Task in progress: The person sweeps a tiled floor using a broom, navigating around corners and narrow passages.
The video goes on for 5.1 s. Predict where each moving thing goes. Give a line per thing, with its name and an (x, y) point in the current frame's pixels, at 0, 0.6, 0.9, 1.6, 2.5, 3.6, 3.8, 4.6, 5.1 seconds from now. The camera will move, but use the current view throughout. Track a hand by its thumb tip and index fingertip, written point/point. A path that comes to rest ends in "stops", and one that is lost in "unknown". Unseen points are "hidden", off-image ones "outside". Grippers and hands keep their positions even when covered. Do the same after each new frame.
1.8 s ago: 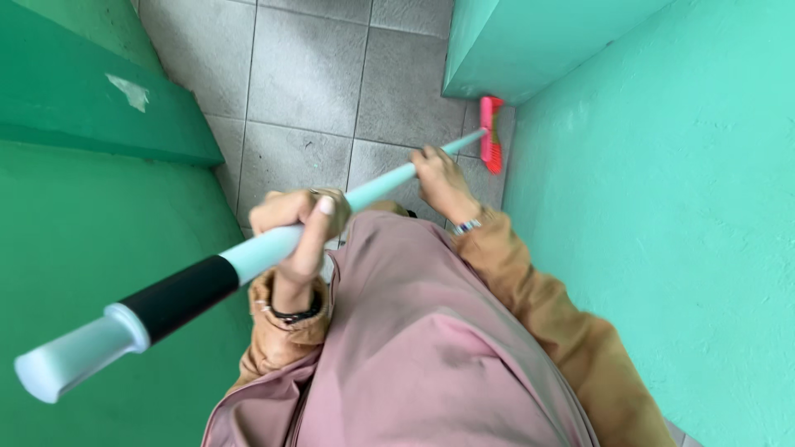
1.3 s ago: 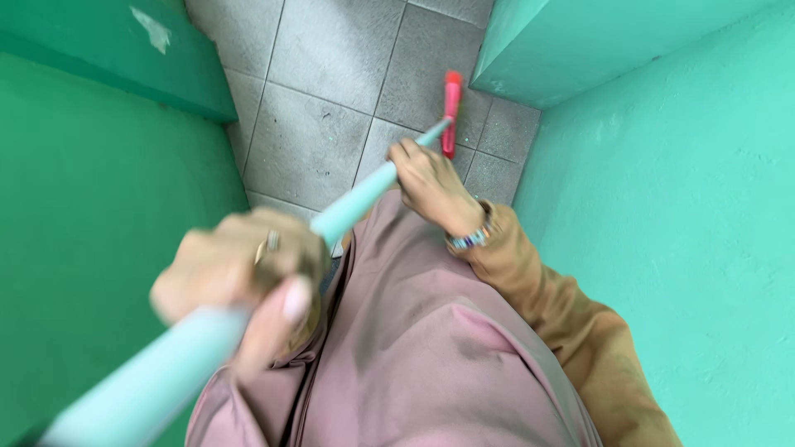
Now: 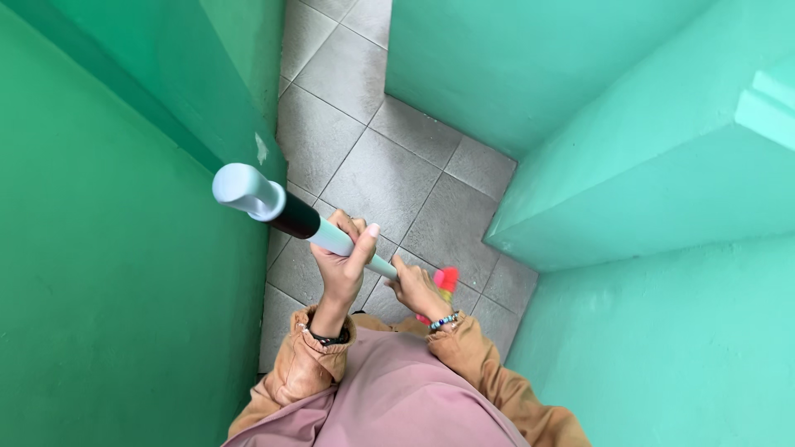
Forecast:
broom with pale blue handle and pink-red head: (381, 266) (391, 278) (336, 250) (327, 231) (314, 207) (413, 231) (436, 213) (429, 204) (416, 213)
left hand: (375, 228)/(355, 245) (380, 238)/(363, 258) (346, 230)/(328, 257) (327, 220)/(303, 234) (328, 182)/(300, 203) (440, 176)/(411, 199) (481, 190)/(462, 173) (494, 175)/(468, 197) (484, 188)/(461, 209)
right hand: (390, 281)/(396, 268) (404, 291)/(410, 276) (369, 269)/(369, 243) (345, 258)/(339, 243) (344, 229)/(338, 222) (409, 259)/(403, 238) (418, 226)/(409, 216) (426, 226)/(430, 211) (418, 243)/(419, 233)

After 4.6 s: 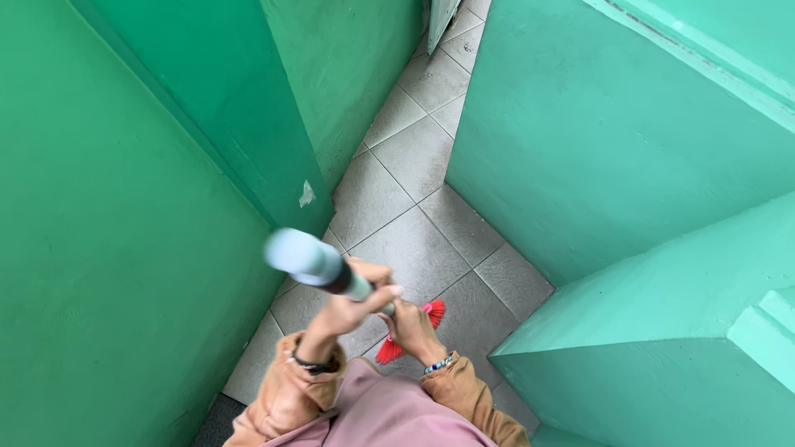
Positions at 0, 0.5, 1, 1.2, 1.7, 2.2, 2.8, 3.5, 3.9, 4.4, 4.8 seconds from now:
broom with pale blue handle and pink-red head: (364, 292) (347, 294) (210, 334) (260, 340) (178, 360) (192, 354) (111, 437) outside (183, 387) outside (158, 377)
left hand: (397, 287)/(367, 298) (381, 295)/(355, 307) (219, 370)/(178, 353) (269, 328)/(241, 321) (91, 352)/(79, 392) (133, 359)/(106, 389) outside outside (97, 424)/outside outside (20, 420)/(26, 441)
right hand: (378, 313)/(388, 300) (362, 326)/(367, 316) (284, 371)/(285, 348) (270, 364)/(277, 353) (233, 358)/(234, 340) (229, 357)/(230, 343) (177, 430)/(170, 414) (163, 435)/(153, 422) (236, 373)/(228, 362) (163, 428)/(158, 417) (223, 363)/(213, 350)

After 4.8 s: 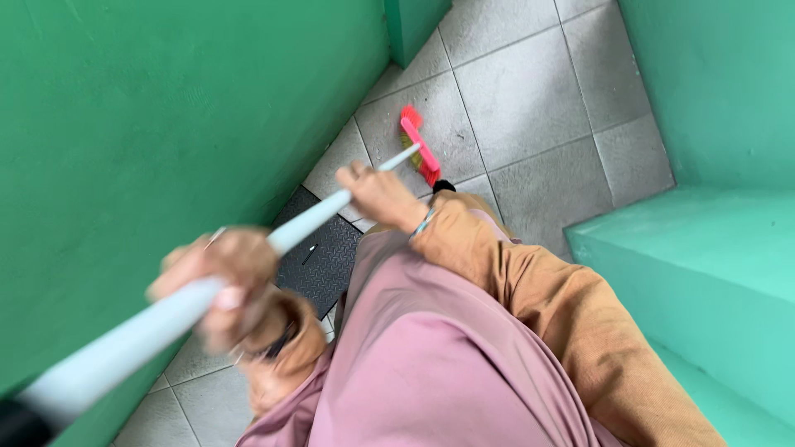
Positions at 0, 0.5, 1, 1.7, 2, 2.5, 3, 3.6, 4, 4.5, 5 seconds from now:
broom with pale blue handle and pink-red head: (317, 216) (318, 189) (278, 237) (275, 234) (322, 168) (267, 239) (302, 212) (353, 175) (287, 260) (365, 188) (337, 225)
left hand: (235, 281)/(238, 296) (309, 194)/(292, 230) (226, 283)/(220, 319) (202, 302)/(200, 333) (301, 185)/(283, 214) (192, 303)/(196, 324) (230, 278)/(238, 284) (312, 195)/(302, 224) (164, 369)/(166, 391) (307, 206)/(295, 237) (274, 245)/(267, 274)
right hand: (352, 195)/(346, 181) (329, 188)/(327, 169) (307, 212)/(296, 192) (314, 199)/(304, 184) (346, 160)/(338, 149) (312, 207)/(300, 193) (346, 181)/(336, 173) (380, 165)/(372, 154) (341, 220)/(331, 212) (400, 171)/(395, 162) (382, 206)/(373, 196)

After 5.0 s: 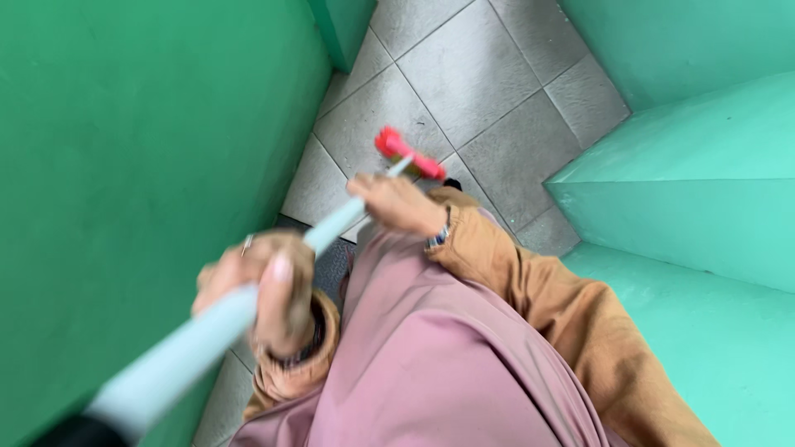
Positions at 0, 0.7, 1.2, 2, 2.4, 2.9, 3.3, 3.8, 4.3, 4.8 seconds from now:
broom with pale blue handle and pink-red head: (334, 223) (337, 188) (366, 91) (372, 49) outside outside outside outside outside outside
left hand: (282, 245)/(281, 278) (322, 201)/(316, 235) (329, 74)/(328, 103) outside/(350, 3) outside outside outside outside outside outside
right hand: (370, 201)/(360, 193) (349, 182)/(344, 166) (378, 101)/(374, 89) (387, 79)/(375, 59) outside outside outside outside outside outside

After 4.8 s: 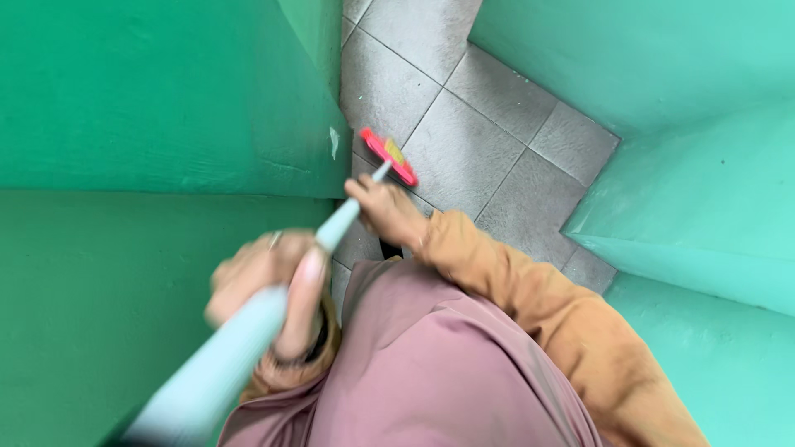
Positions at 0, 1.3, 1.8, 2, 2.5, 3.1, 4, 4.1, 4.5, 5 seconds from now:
broom with pale blue handle and pink-red head: (338, 222) (362, 179) (449, 197) (429, 148) (454, 116) (441, 95) (424, 42) (422, 45) outside (374, 10)
left hand: (318, 253)/(313, 270) (356, 197)/(328, 230) (455, 181)/(413, 176) (450, 155)/(421, 153) (433, 25)/(410, 35) (438, 16)/(398, 49) outside outside outside outside
right hand: (365, 210)/(355, 196) (376, 169)/(377, 155) (454, 204)/(463, 195) (428, 145)/(434, 143) (464, 146)/(467, 137) (443, 125)/(444, 120) (428, 83)/(430, 89) (426, 98)/(424, 98) (398, 19)/(395, 22) (364, 38)/(372, 52)

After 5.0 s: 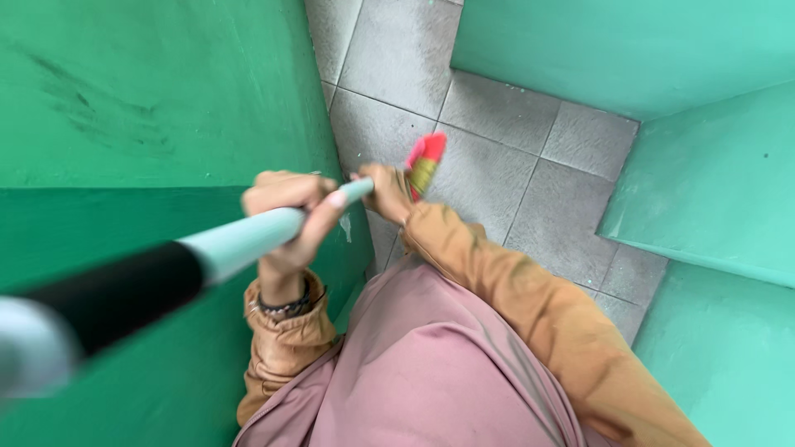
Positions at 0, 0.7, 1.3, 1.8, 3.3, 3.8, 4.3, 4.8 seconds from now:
broom with pale blue handle and pink-red head: (355, 190) (342, 184) (435, 184) (464, 151) (472, 76) (475, 112) (600, 93) (532, 104)
left hand: (331, 191)/(297, 223) (317, 175)/(291, 212) (382, 162)/(356, 199) (500, 137)/(477, 183) (514, 9)/(471, 67) (485, 45)/(455, 98) (656, 6)/(607, 47) (601, 52)/(561, 101)
right hand: (352, 177)/(362, 185) (351, 175)/(357, 177) (467, 188)/(461, 187) (449, 148)/(456, 153) (447, 106)/(450, 105) (470, 136)/(463, 135) (583, 130)/(579, 125) (520, 126)/(519, 124)

